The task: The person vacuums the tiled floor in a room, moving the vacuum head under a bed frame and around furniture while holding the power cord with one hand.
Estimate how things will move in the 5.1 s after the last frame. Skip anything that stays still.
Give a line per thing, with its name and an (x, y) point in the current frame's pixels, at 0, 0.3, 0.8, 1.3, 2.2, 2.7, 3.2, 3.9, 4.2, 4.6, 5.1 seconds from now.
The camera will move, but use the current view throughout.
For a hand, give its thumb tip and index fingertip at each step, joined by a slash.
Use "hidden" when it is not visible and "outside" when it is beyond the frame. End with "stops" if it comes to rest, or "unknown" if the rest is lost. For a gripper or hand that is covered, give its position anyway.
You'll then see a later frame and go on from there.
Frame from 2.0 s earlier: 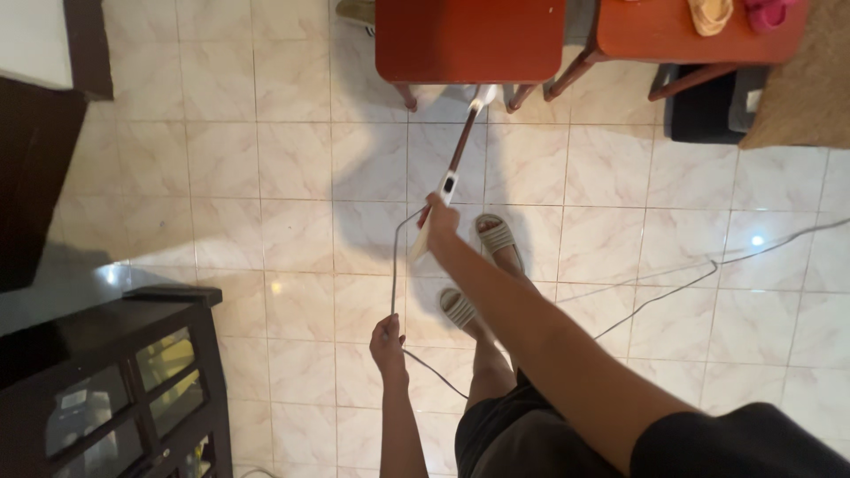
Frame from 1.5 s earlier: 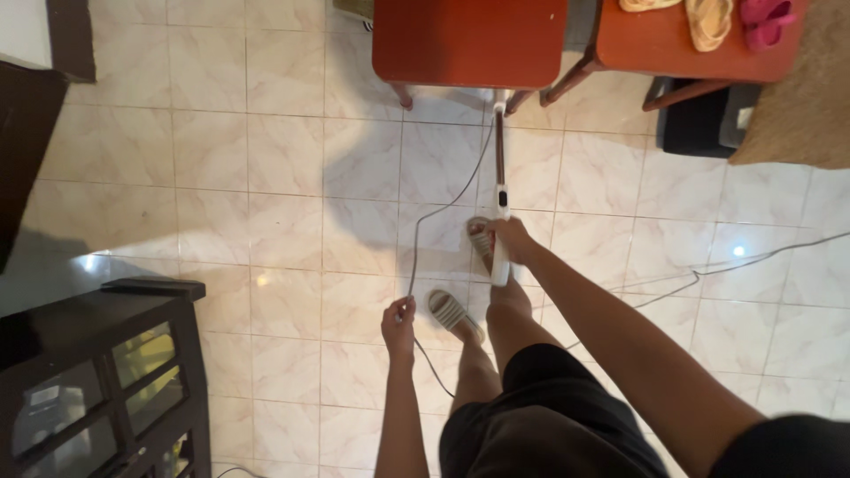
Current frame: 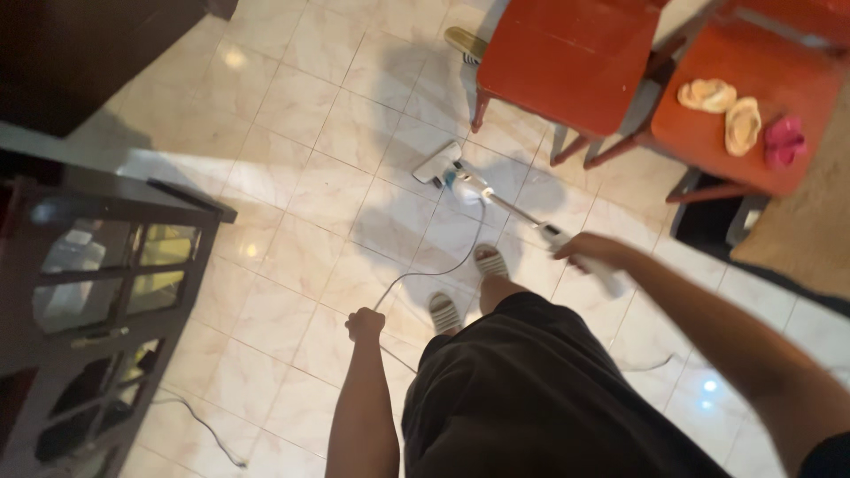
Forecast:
white stick vacuum cleaner: (507, 206) (464, 174) (439, 110) (426, 81) outside outside outside (454, 30) (455, 31) (438, 55) (461, 29)
gray vacuum power cord: (388, 292) (457, 261) stops
olive slide sandal with striped strap: (465, 44) (465, 44) (465, 44) (465, 44) (465, 44) (465, 44) (465, 44) (465, 44) (475, 40) (474, 45) outside
left hand: (379, 311)/(368, 312) (411, 267)/(404, 266) (360, 283)/(358, 280) (265, 182)/(270, 186) outside outside (444, 36)/(441, 35) (460, 50)/(455, 56) (466, 50)/(455, 59) (471, 37)/(469, 48) outside
right hand: (557, 256)/(562, 262) (462, 206)/(469, 222) (413, 133)/(417, 148) (417, 114)/(419, 125) outside outside outside (448, 31)/(444, 37) (448, 34)/(448, 40) (424, 71)/(433, 65) (468, 47)/(461, 44)

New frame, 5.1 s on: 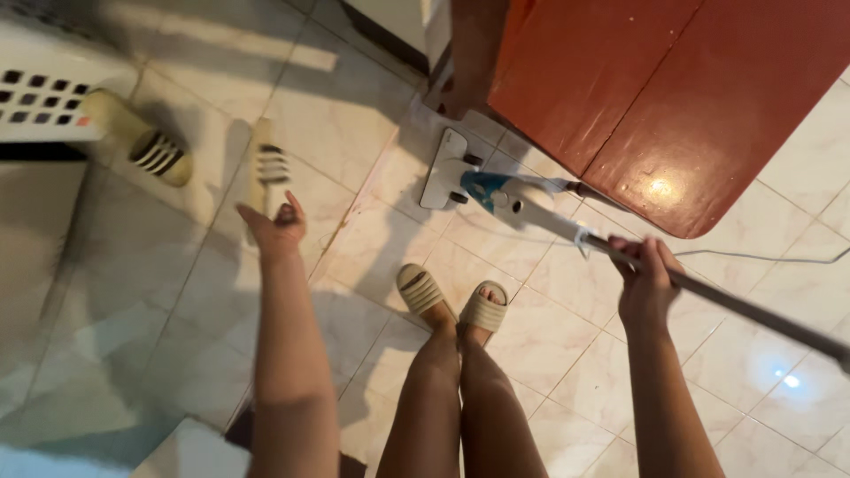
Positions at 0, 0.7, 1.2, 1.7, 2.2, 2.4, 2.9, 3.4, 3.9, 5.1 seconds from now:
white stick vacuum cleaner: (584, 240) (538, 272) (585, 296) (646, 348) (551, 382) (565, 398) (581, 397) (582, 474) outside outside
olive slide sandal with striped strap: (268, 173) (250, 215) stops
left hand: (240, 205)/(280, 196) (517, 247)/(523, 259) (567, 263)/(559, 268) (624, 302)/(621, 311) (527, 326)/(528, 337) (551, 349)/(544, 358) (588, 366)/(586, 375) (520, 450)/(514, 441) outside outside
right hand: (651, 242)/(636, 253) (627, 353)/(595, 307) outside/(758, 415) outside outside outside outside outside outside outside

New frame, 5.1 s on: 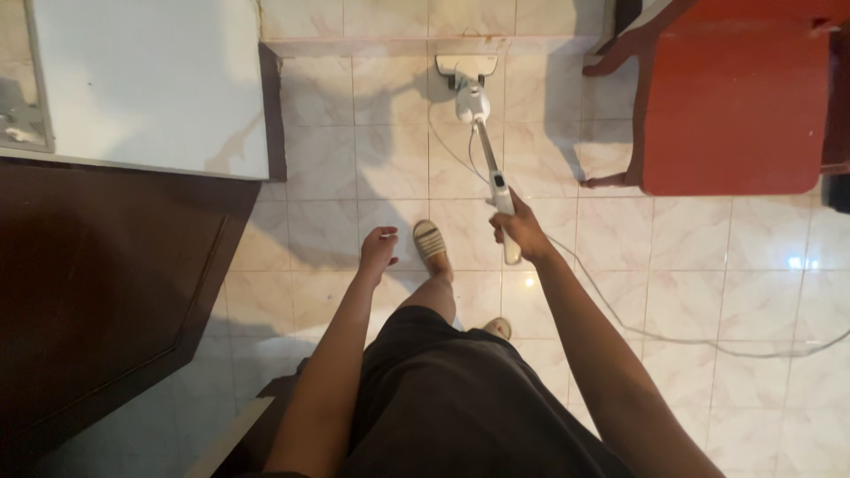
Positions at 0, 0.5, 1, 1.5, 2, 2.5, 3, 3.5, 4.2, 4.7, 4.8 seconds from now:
white stick vacuum cleaner: (486, 146) (482, 242) (482, 329) (419, 217) (372, 155) (380, 239) (343, 183) (294, 123) (328, 237) (262, 176) (252, 170)
left hand: (396, 239)/(397, 233) (412, 246)/(412, 240) (410, 302)/(409, 295) (335, 298)/(336, 292) (276, 251)/(279, 244) (337, 211)/(340, 209) (311, 219)/(316, 214) (259, 240)/(263, 235) (287, 227)/(291, 223) (269, 234)/(274, 227) (253, 243)/(258, 236)
right hand: (494, 222)/(492, 193) (511, 319)/(505, 277) (523, 405)/(512, 364) (431, 272)/(439, 271) (373, 213)/(383, 215) (425, 329)/(424, 305) (373, 241)/(377, 244) (299, 161)/(304, 161) (383, 309)/(385, 288) (301, 239)/(303, 230) (276, 226)/(283, 227)

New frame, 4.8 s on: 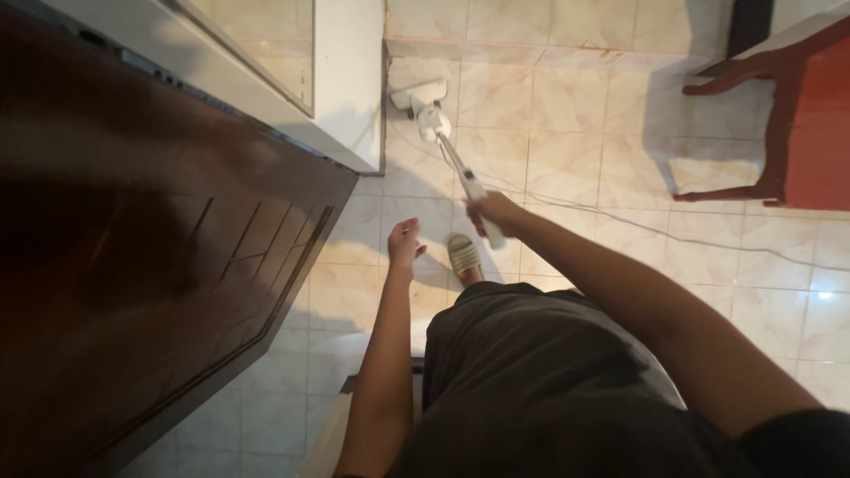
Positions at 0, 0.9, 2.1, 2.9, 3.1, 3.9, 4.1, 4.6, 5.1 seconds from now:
white stick vacuum cleaner: (452, 154) (435, 125) (628, 217) (497, 228) (497, 231) (718, 190) (692, 198) (586, 255) (477, 311)
left hand: (419, 228)/(418, 222) (423, 238)/(423, 236) (547, 330)/(540, 324) (530, 322)/(523, 317) (541, 328)/(533, 322) (672, 277)/(658, 275) (665, 278)/(652, 274) (605, 325)/(594, 321) (568, 363)/(561, 360)
right hand: (468, 210)/(471, 212) (452, 174)/(459, 180) (766, 213)/(734, 208) (581, 232)/(570, 219) (576, 233)/(552, 215) (836, 138)/(777, 138) (792, 148)/(739, 151) (664, 192)/(619, 203) (543, 264)/(513, 270)

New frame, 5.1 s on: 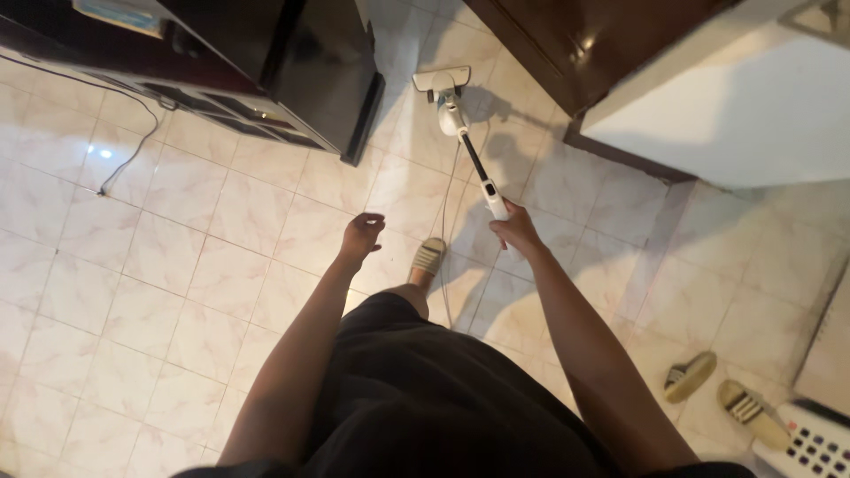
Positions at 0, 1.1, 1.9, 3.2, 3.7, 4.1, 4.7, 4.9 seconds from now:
white stick vacuum cleaner: (469, 147) (440, 121) (430, 268) (421, 216) (445, 335) (435, 332) (405, 329) (407, 361)
left hand: (384, 223)/(385, 220) (364, 231)/(363, 226) (394, 301)/(394, 293) (305, 344)/(305, 334) (348, 356)/(349, 346) (337, 373)/(337, 363) (316, 387)/(316, 375) (311, 382)/(313, 372)
right hand: (495, 225)/(493, 199) (467, 191)/(464, 161) (462, 348)/(465, 308) (503, 242)/(492, 217) (523, 403)/(506, 366) (510, 398)/(491, 365) (428, 388)/(436, 387) (431, 426)/(439, 427)

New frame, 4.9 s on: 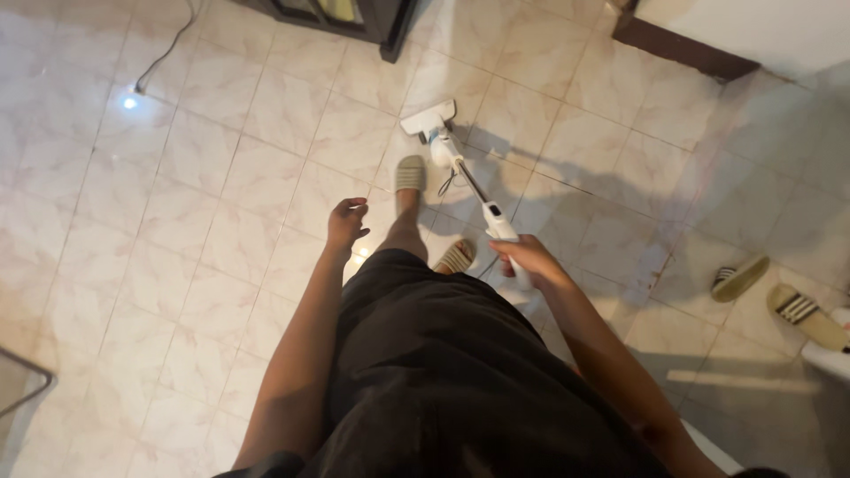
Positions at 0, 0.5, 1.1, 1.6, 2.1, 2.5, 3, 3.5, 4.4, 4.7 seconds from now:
white stick vacuum cleaner: (467, 178) (497, 160) (487, 24) (500, 45) (420, 209) (324, 295) (350, 251) (474, 149) (345, 217) (248, 219)
left hand: (365, 209)/(365, 203) (373, 151)/(377, 148) (306, 94)/(312, 94) (294, 99)/(300, 100) (300, 170)/(307, 168) (305, 233)/(312, 230) (337, 237)/(341, 238) (317, 113)/(322, 118) (316, 143)/(320, 147) (274, 153)/(281, 158)
right hand: (492, 243)/(499, 250) (505, 239)/(509, 252) (466, 89)/(468, 107) (483, 111)/(483, 129) (388, 282)/(392, 298) (277, 344)/(287, 353) (298, 283)/(303, 292) (423, 177)/(417, 191) (260, 236)/(261, 251) (170, 225)/(162, 234)

